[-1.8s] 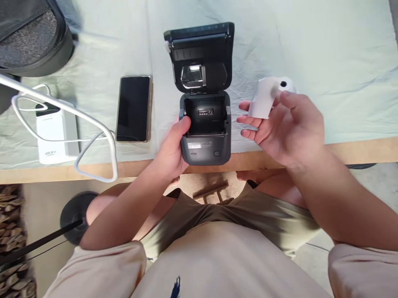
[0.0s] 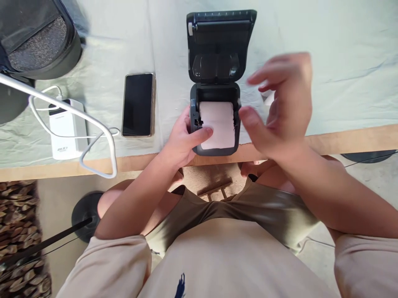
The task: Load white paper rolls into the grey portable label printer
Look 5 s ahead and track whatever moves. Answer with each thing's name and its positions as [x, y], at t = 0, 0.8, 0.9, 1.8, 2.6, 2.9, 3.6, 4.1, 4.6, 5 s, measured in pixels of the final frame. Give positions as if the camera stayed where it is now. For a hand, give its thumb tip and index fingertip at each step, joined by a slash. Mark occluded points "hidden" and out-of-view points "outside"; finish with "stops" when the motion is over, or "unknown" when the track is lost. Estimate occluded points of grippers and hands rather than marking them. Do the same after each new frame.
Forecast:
grey portable label printer: [215, 120] [217, 122] [216, 122] [221, 120] [218, 126] [201, 113] [200, 111] [202, 111] [209, 114] [208, 119]
white paper roll with narrow core: [279, 85] [279, 85] [279, 85] [279, 85] [279, 85] [279, 85] [279, 85] [281, 79] [246, 94] [213, 114]
white paper roll with wide black core: [216, 121] [216, 146] [216, 146] [224, 118] [241, 116] [256, 100] [248, 108] stops
left hand: [218, 127]/[209, 110] [211, 111]/[213, 102] [208, 109]/[215, 102] [210, 110]/[217, 105] [208, 109]/[212, 110] [177, 92]/[197, 98] [174, 95]/[198, 97] [180, 93]/[199, 98] [197, 100]/[202, 102] [199, 102]/[204, 102]
right hand: [239, 112]/[238, 89] [212, 127]/[222, 88] [211, 123]/[222, 87] [260, 67]/[277, 88] [244, 124]/[245, 97] [236, 112]/[245, 103] [255, 111]/[249, 82] [270, 89]/[281, 70] [241, 99]/[242, 62] [216, 108]/[219, 113]

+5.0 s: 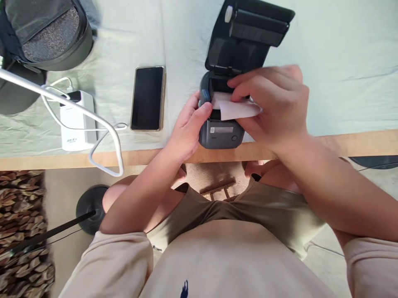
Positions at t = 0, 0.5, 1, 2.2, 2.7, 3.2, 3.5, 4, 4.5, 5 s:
grey portable label printer: [221, 113] [222, 112] [221, 112] [220, 111] [226, 112] [226, 118] [223, 115] [227, 111] [227, 110] [225, 105]
white paper roll with narrow core: [231, 106] [224, 111] [218, 135] [215, 133] [228, 110] [229, 115] [349, 91] [320, 113] [302, 109] [317, 107]
left hand: [214, 95]/[217, 96] [225, 122]/[214, 98] [212, 108]/[214, 90] [191, 89]/[209, 94] [210, 96]/[222, 95] [218, 97]/[224, 99] [210, 95]/[220, 99] [211, 94]/[222, 100] [212, 85]/[226, 96] [208, 86]/[217, 96]
right hand: [231, 102]/[234, 108] [249, 96]/[252, 44] [240, 115]/[233, 86] [231, 122]/[225, 82] [268, 81]/[278, 101] [237, 120]/[227, 96] [360, 100]/[352, 71] [300, 115]/[306, 103] [289, 111]/[295, 101] [296, 111]/[306, 99]

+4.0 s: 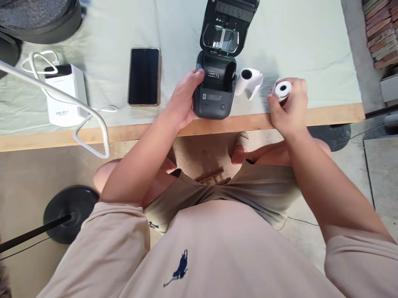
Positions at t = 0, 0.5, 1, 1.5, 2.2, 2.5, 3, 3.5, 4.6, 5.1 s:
grey portable label printer: [215, 85] [215, 84] [213, 80] [208, 79] [212, 82] [212, 82] [210, 84] [205, 86] [206, 84] [207, 91]
white paper roll with narrow core: [281, 92] [269, 91] [278, 87] [278, 88] [278, 88] [277, 86] [276, 80] [274, 73] stops
white paper roll with wide black core: [246, 81] [246, 81] [246, 81] [246, 81] [246, 81] [246, 81] [262, 68] [212, 76] [210, 105] [210, 109]
left hand: [202, 70]/[211, 74] [203, 62]/[214, 70] [199, 63]/[207, 70] [184, 65]/[205, 57] [204, 66]/[207, 69] [201, 67]/[202, 77] [201, 68]/[202, 73] [198, 70]/[200, 71] [204, 88]/[195, 68] [191, 74]/[199, 71]
right hand: [269, 95]/[272, 86] [261, 94]/[265, 86] [266, 93]/[272, 83] [266, 97]/[278, 82] [268, 99]/[289, 69] [247, 92]/[259, 68] [252, 80]/[248, 40] [215, 82]/[209, 79] [208, 90]/[214, 54] [208, 88]/[212, 60]

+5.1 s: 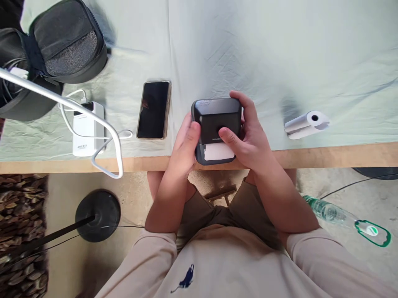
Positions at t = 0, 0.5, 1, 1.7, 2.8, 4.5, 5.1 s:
grey portable label printer: [216, 131] [216, 129] [213, 130] [214, 134] [216, 134] [212, 132] [208, 129]
white paper roll with narrow core: [305, 124] [305, 124] [305, 124] [305, 124] [305, 124] [225, 114] [207, 127]
white paper roll with wide black core: [218, 151] [213, 150] [214, 141] [220, 131] [261, 117] stops
left hand: [197, 120]/[208, 108] [186, 110]/[205, 107] [186, 107]/[209, 108] [196, 114]/[209, 113] [192, 110]/[207, 114] [195, 108]/[202, 111] [204, 121]/[198, 104]
right hand: [217, 132]/[225, 94] [216, 143]/[234, 86] [216, 121]/[240, 87] [216, 131]/[217, 117] [250, 130]/[267, 98] [214, 117]/[215, 111] [206, 145]/[209, 140]

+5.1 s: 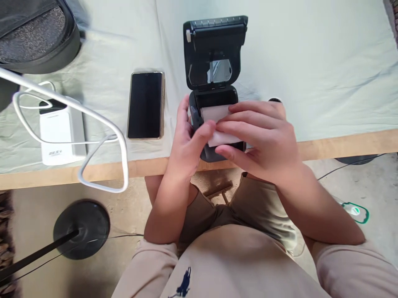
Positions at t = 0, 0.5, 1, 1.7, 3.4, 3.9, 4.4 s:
grey portable label printer: [215, 124] [220, 124] [222, 127] [231, 139] [230, 127] [226, 98] [231, 119]
white paper roll with narrow core: [219, 121] [223, 127] [226, 157] [228, 164] [232, 147] [225, 126] [236, 115]
left hand: [214, 114]/[201, 97] [225, 140]/[199, 90] [222, 143]/[207, 94] [233, 144]/[222, 110] unknown

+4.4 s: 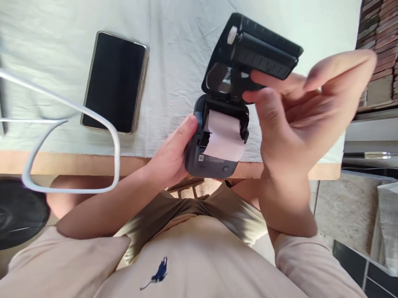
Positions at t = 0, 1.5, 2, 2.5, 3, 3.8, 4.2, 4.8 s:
grey portable label printer: [218, 135] [212, 127] [204, 129] [207, 131] [218, 137] [214, 140] [219, 140] [221, 136]
white paper roll with narrow core: [224, 132] [281, 115] [284, 119] stops
white paper roll with wide black core: hidden hidden [243, 117] [262, 100] [247, 114] [219, 138] [224, 145] [224, 162]
left hand: [197, 114]/[217, 119] [181, 107]/[209, 103] [163, 107]/[195, 111] [166, 107]/[205, 123] [200, 117]/[215, 128] [208, 124]/[215, 130] [222, 160]/[213, 126] [221, 168]/[212, 118]
right hand: [267, 88]/[299, 109] [279, 119]/[296, 94] [233, 123]/[234, 104] [250, 111]/[261, 94] unknown

